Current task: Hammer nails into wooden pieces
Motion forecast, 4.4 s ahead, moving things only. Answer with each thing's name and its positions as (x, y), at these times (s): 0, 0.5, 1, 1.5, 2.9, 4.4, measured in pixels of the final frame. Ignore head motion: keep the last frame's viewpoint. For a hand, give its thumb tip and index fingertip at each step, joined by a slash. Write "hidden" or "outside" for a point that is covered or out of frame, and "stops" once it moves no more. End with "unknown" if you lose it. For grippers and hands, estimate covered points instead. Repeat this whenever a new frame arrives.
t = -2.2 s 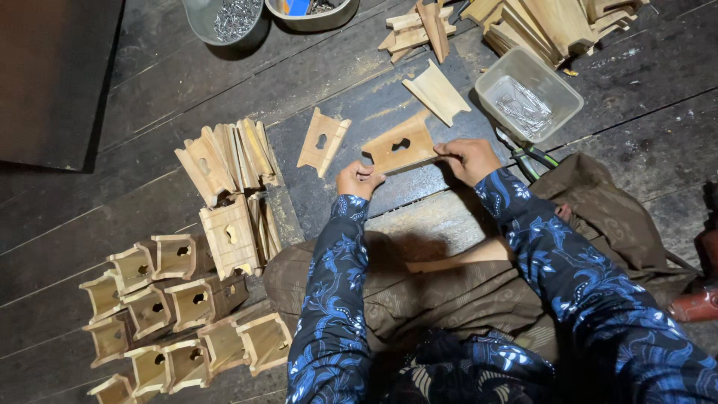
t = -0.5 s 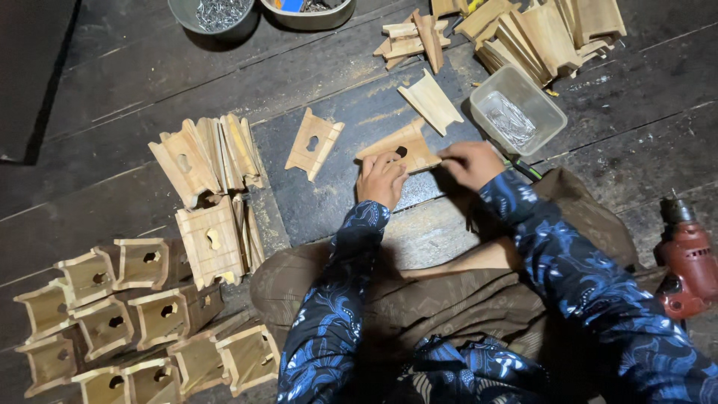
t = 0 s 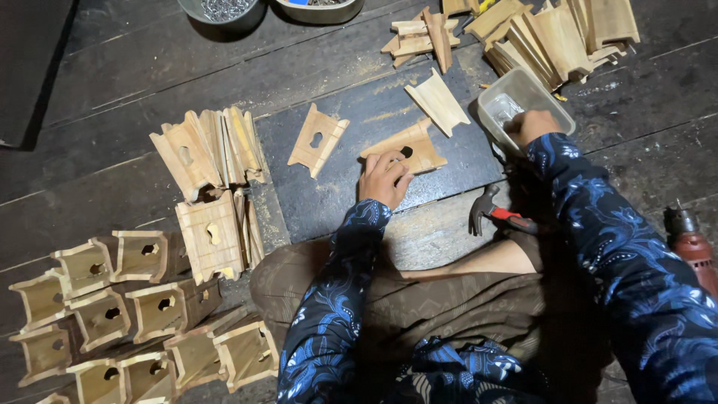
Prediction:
small metal nail: hidden hidden (520, 120) (523, 118) (412, 165) (408, 169)
right hand: (507, 136)/(507, 128) (508, 139)/(509, 136) (522, 125)/(520, 118) (523, 115)/(529, 109) (426, 166)/(420, 162) (420, 169)/(423, 169)

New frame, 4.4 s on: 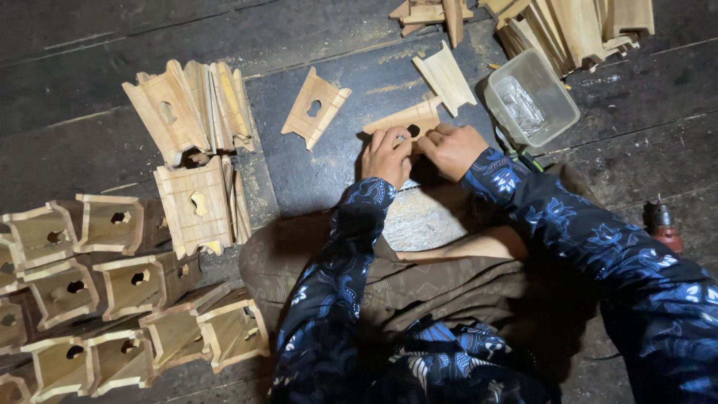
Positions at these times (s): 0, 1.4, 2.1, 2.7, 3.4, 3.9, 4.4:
claw hammer with red and black handle: hidden (490, 155) (452, 147) (432, 133) (475, 131) (467, 141) (464, 149)
right hand: (425, 147)/(428, 147) (484, 186)/(500, 137) (432, 170)/(448, 150) (433, 152)/(434, 136) (475, 157)/(482, 116) (462, 164)/(467, 135) (462, 174)/(460, 147)

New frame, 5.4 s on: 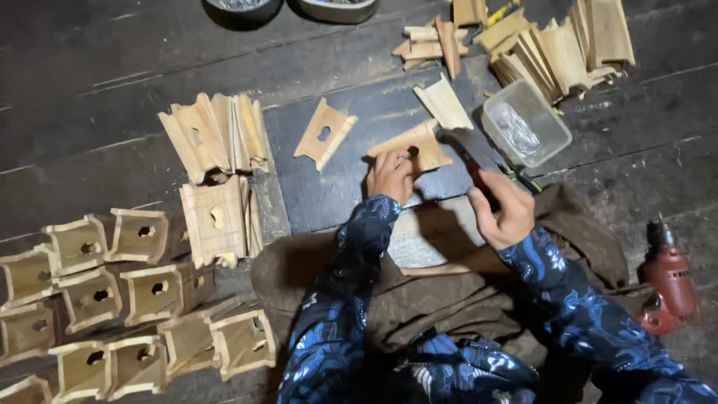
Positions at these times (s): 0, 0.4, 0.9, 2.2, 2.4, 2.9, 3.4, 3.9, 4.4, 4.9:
wooden panel assembly with keyhole cutout: (412, 148) (410, 147) (411, 146) (412, 137) (406, 145) (404, 146) (405, 143) (400, 170) (395, 174) (403, 135)
claw hammer with red and black handle: (477, 166) (471, 179) (469, 172) (492, 164) (486, 165) (448, 166) (451, 165) (440, 171) (438, 175) (501, 167)
left hand: (411, 175)/(405, 175) (409, 174)/(407, 175) (418, 170)/(408, 171) (407, 162)/(403, 160) (405, 170)/(398, 170) (410, 167)/(394, 161) (402, 168)/(408, 158) (398, 154)/(401, 146) (391, 158)/(396, 151) (397, 162)/(405, 147)
right hand: (471, 191)/(476, 170) (468, 203)/(469, 185) (473, 199)/(474, 184) (489, 186)/(496, 152) (483, 190)/(485, 156) (454, 197)/(449, 175) (456, 198)/(449, 176) (444, 191)/(441, 169) (441, 201)/(439, 181) (491, 194)/(507, 160)

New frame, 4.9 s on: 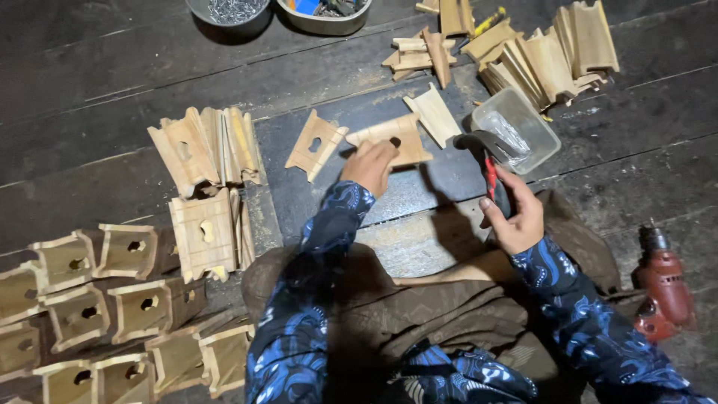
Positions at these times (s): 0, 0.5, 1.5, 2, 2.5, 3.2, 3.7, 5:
wooden panel assembly with keyhole cutout: (394, 141) (395, 142) (395, 139) (402, 150) (399, 137) (399, 139) (392, 143) (421, 149)
claw hammer with red and black handle: (491, 173) (465, 164) (432, 162) (452, 171) (453, 164) (470, 195) (453, 235) (453, 235)
left hand: (388, 169)/(396, 153) (395, 161)/(394, 162) (403, 165)/(402, 159) (399, 164)/(402, 154) (402, 168)/(403, 152) (402, 162)/(402, 152) (378, 158)/(362, 150) (404, 182)/(391, 177)
right hand: (482, 200)/(496, 166) (460, 193)/(462, 166) (438, 191)/(439, 167) (441, 191)/(441, 168) (447, 196)/(449, 174) (465, 219)/(467, 196) (496, 175)/(499, 168) (579, 155)/(577, 150)

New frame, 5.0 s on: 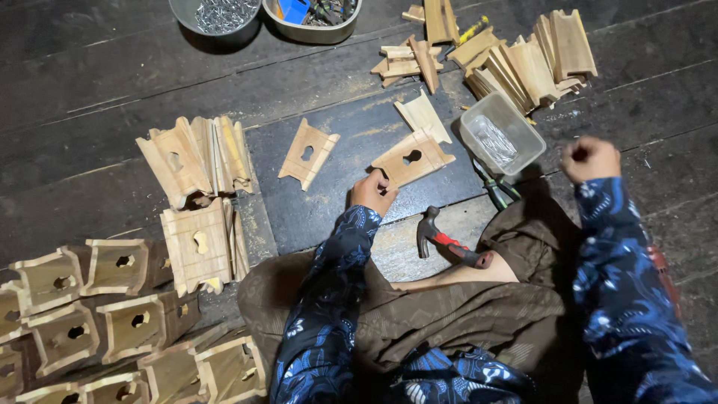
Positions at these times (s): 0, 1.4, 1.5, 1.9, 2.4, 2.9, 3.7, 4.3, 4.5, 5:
small metal nail: hidden hidden hidden (516, 139) (524, 134) (436, 167) (404, 170) (403, 172) (411, 171) (407, 182)
right hand: (563, 161)/(561, 156) (427, 166)/(424, 166) (415, 170)/(411, 171) (522, 130)/(527, 128) (520, 135)/(529, 138) (442, 163)/(441, 158) (415, 184)/(408, 169) (409, 178)/(409, 177) (416, 174)/(413, 174) (407, 183)/(409, 181)

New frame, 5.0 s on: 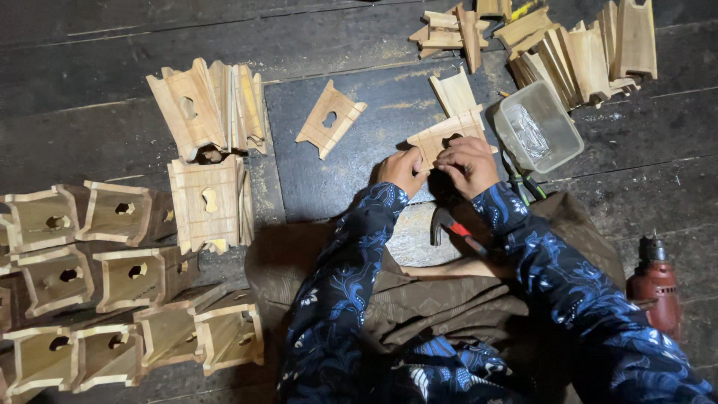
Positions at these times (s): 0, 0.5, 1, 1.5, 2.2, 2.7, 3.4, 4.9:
wooden panel assembly with keyhole cutout: (449, 137) (447, 137) (449, 136) (447, 140) (447, 140) (453, 135) (452, 137) (453, 153)
claw hammer with red and black handle: (460, 230) (460, 230) (460, 227) (491, 182) (489, 175) (461, 177) (468, 177) (466, 233)
left hand: (422, 175)/(413, 170) (424, 176)/(417, 164) (422, 173)/(417, 165) (421, 173)/(416, 168) (424, 174)/(417, 168) (421, 174)/(419, 170) (422, 171)/(417, 168) (419, 171)/(419, 149)
right hand: (436, 166)/(437, 164) (433, 160)/(437, 168) (460, 251)/(465, 223) (494, 199)/(495, 177) (488, 192)/(474, 188) (467, 195)/(461, 180) (470, 188)/(466, 173) (474, 244)/(474, 232)

